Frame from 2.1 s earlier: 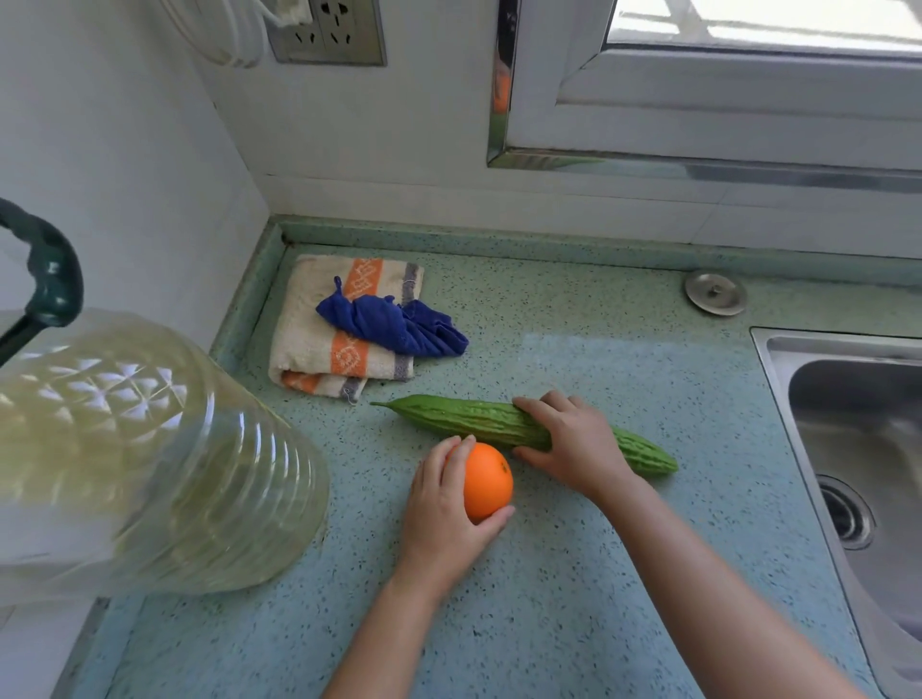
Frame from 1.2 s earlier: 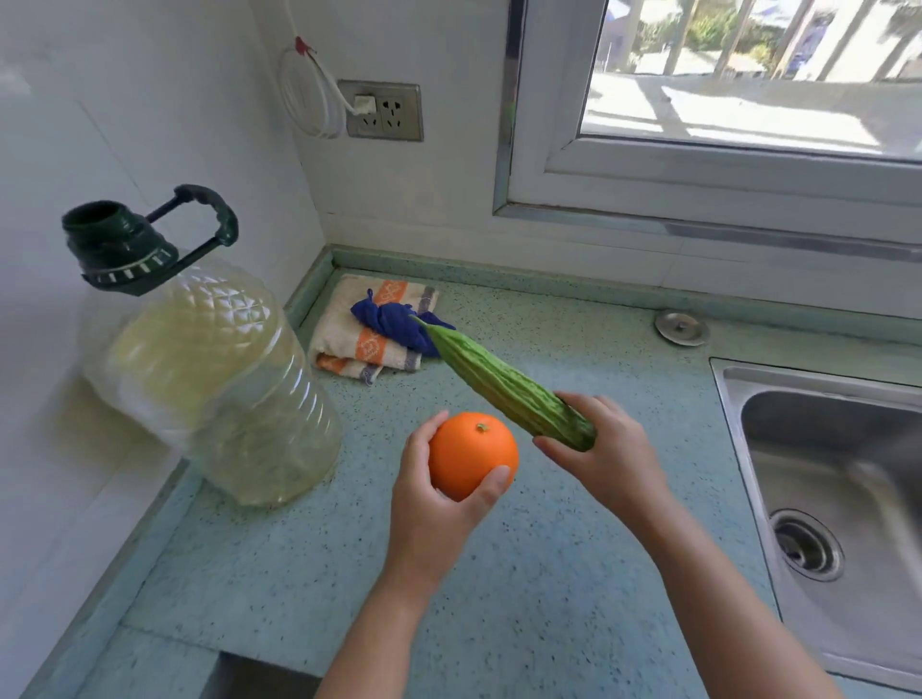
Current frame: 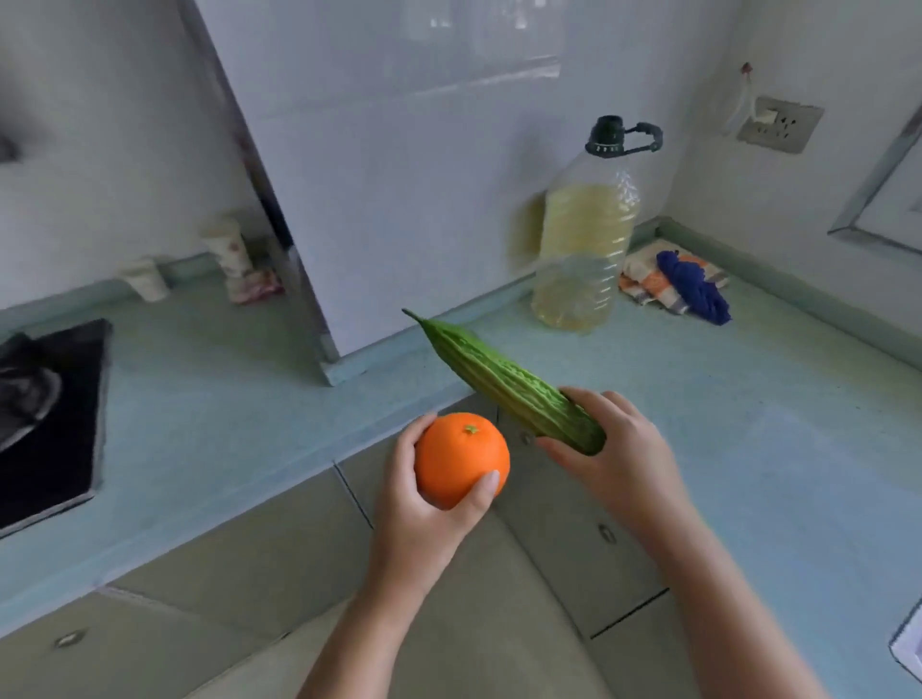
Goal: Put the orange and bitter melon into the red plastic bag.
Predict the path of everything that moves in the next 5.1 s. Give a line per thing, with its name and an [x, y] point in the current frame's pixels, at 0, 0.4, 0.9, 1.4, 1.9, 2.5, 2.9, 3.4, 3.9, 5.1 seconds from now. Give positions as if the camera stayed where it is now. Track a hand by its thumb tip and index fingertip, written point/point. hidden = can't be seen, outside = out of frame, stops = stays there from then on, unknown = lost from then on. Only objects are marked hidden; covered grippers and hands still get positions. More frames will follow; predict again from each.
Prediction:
orange: [461, 460] outside outside outside hidden hidden hidden outside outside outside
green bitter melon: [539, 404] [147, 554] outside outside outside hidden outside outside outside outside
left hand: [497, 480]/[445, 415] outside outside unknown
right hand: [538, 436]/[554, 383] [110, 620]/[129, 530] outside outside unknown

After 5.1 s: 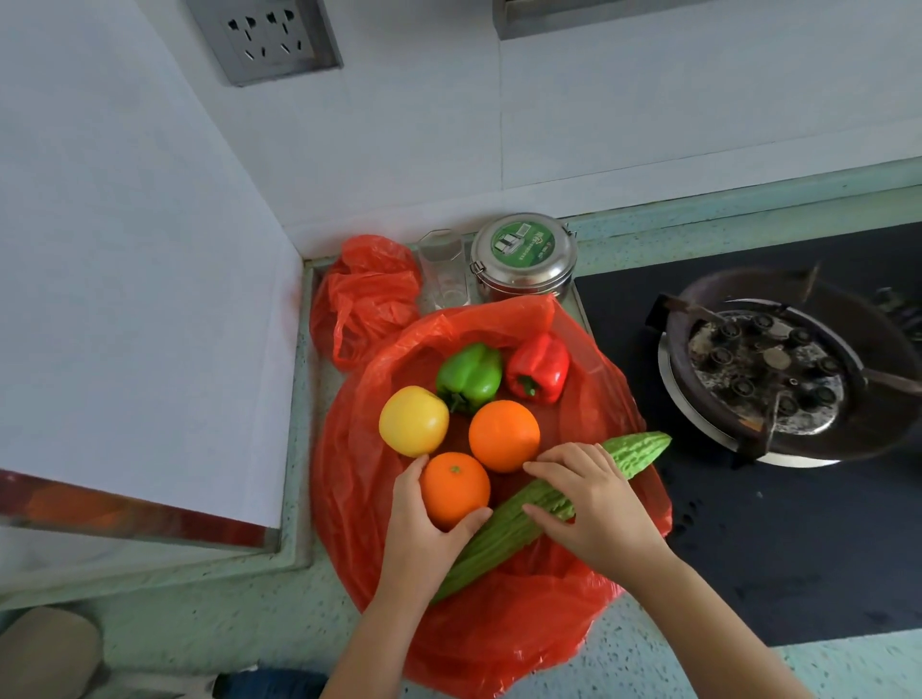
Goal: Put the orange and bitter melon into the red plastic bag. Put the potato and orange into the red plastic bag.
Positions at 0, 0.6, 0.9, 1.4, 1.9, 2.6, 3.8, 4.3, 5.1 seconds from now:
left hand: [491, 508]/[428, 447] [488, 520]/[429, 452] [488, 525]/[471, 472] [538, 651]/[525, 554] outside unknown
right hand: [523, 504]/[524, 468] [525, 505]/[528, 467] [552, 520]/[559, 476] [604, 658]/[624, 589] outside unknown

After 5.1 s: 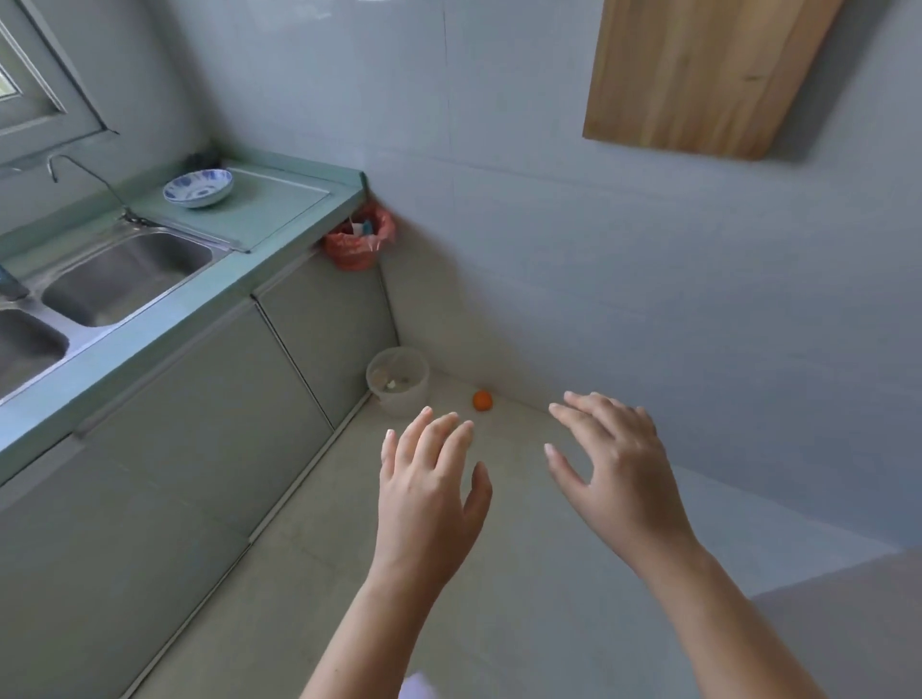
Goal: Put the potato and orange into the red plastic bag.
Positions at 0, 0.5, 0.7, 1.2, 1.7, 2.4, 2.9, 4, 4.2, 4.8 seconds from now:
left hand: [475, 463]/[466, 430] [451, 309]/[448, 294] [437, 251]/[434, 241] [417, 225]/[411, 219] [442, 225]/[429, 223] [436, 326]/[426, 326] [441, 385]/[432, 385] [466, 433]/[452, 425] stops
right hand: [553, 440]/[556, 410] [503, 301]/[509, 292] [475, 240]/[483, 234] [448, 216]/[451, 211] [470, 205]/[464, 203] [458, 310]/[453, 309] [462, 370]/[461, 369] [478, 407]/[474, 397] stops

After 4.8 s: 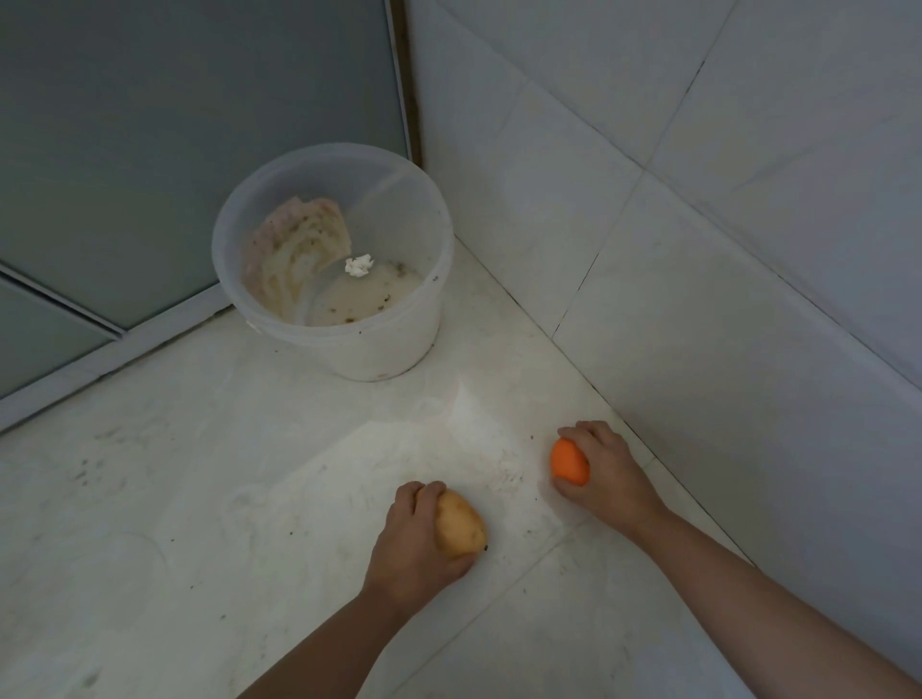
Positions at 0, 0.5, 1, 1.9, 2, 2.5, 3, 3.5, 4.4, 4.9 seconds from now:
yellow-brown potato: [454, 525] [434, 504] [278, 404] hidden hidden hidden hidden hidden hidden hidden
orange: [572, 461] [543, 436] [517, 299] hidden hidden hidden hidden hidden hidden hidden
left hand: [482, 550]/[445, 477] [468, 535]/[418, 462] [344, 446]/[217, 319] unknown
right hand: [551, 478]/[558, 428] [520, 462]/[521, 401] [468, 342]/[481, 239] unknown

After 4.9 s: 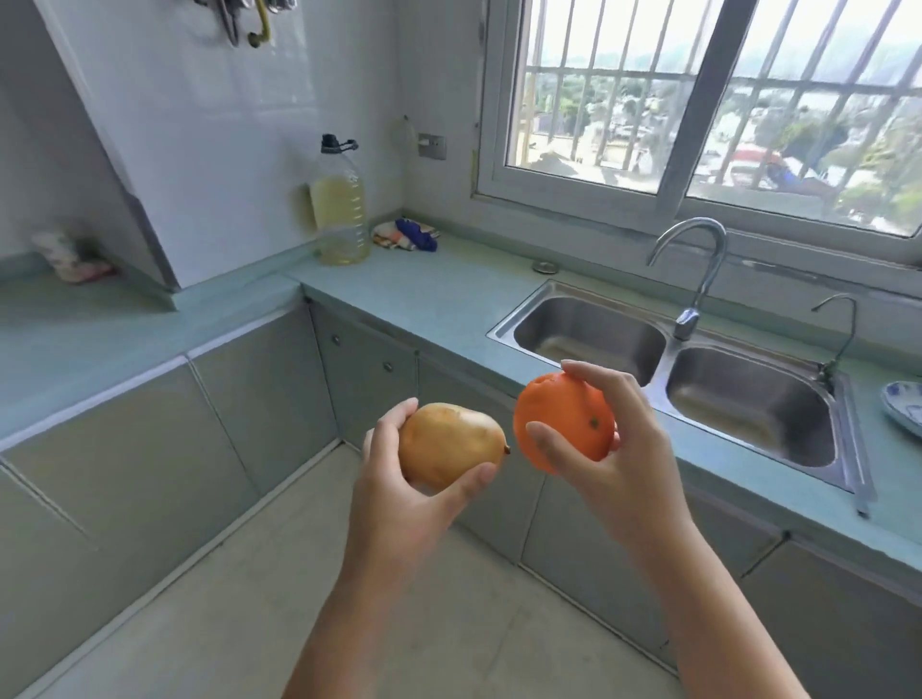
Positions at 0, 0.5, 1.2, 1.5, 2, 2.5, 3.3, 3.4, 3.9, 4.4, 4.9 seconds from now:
yellow-brown potato: [451, 447] [242, 392] [64, 331] outside outside outside hidden hidden hidden hidden hidden
orange: [563, 422] [316, 338] [125, 261] [18, 286] outside outside hidden hidden hidden hidden hidden
left hand: [500, 477]/[426, 394] [285, 396]/[206, 364] [121, 326]/[11, 318] [6, 356]/outside outside unknown
right hand: [529, 438]/[554, 367] [296, 350]/[305, 307] [106, 268]/[101, 236] outside outside unknown

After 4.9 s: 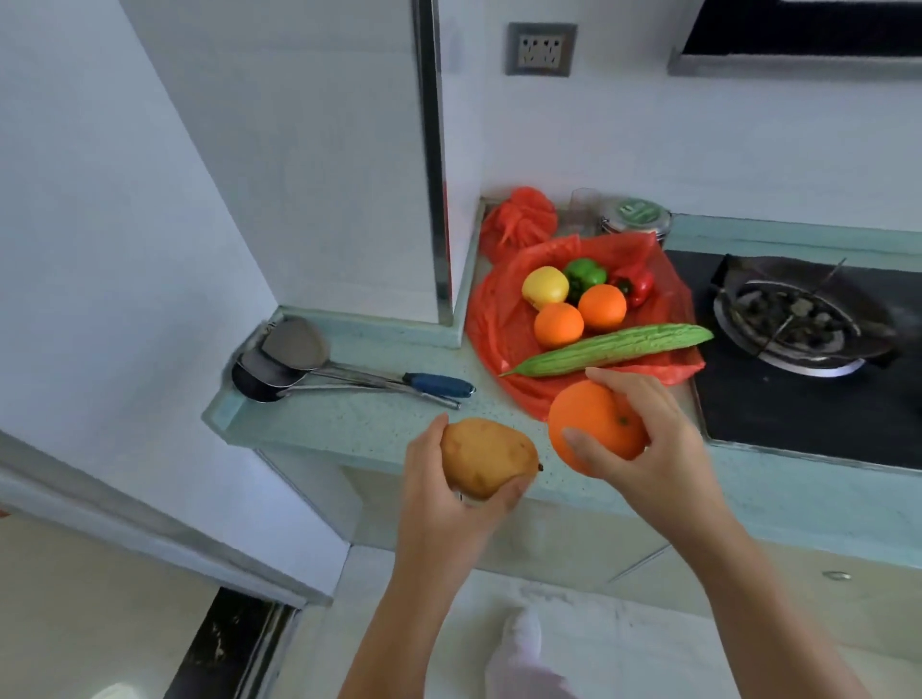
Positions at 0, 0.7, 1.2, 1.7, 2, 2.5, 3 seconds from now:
yellow-brown potato: [488, 458] [535, 321] [525, 325] [533, 314] stops
orange: [596, 427] [643, 304] [655, 307] [659, 292] stops
left hand: [534, 484]/[453, 405] [558, 334]/[518, 284] [540, 340]/[519, 291] [546, 330]/[531, 282] [548, 329]/[531, 280] [548, 332]/[530, 280] [547, 323]/[529, 281]
right hand: [561, 436]/[581, 371] [622, 301]/[642, 271] [635, 304]/[655, 281] [639, 290]/[662, 269] [640, 293]/[664, 273] [636, 297]/[656, 280] [635, 295]/[653, 277]

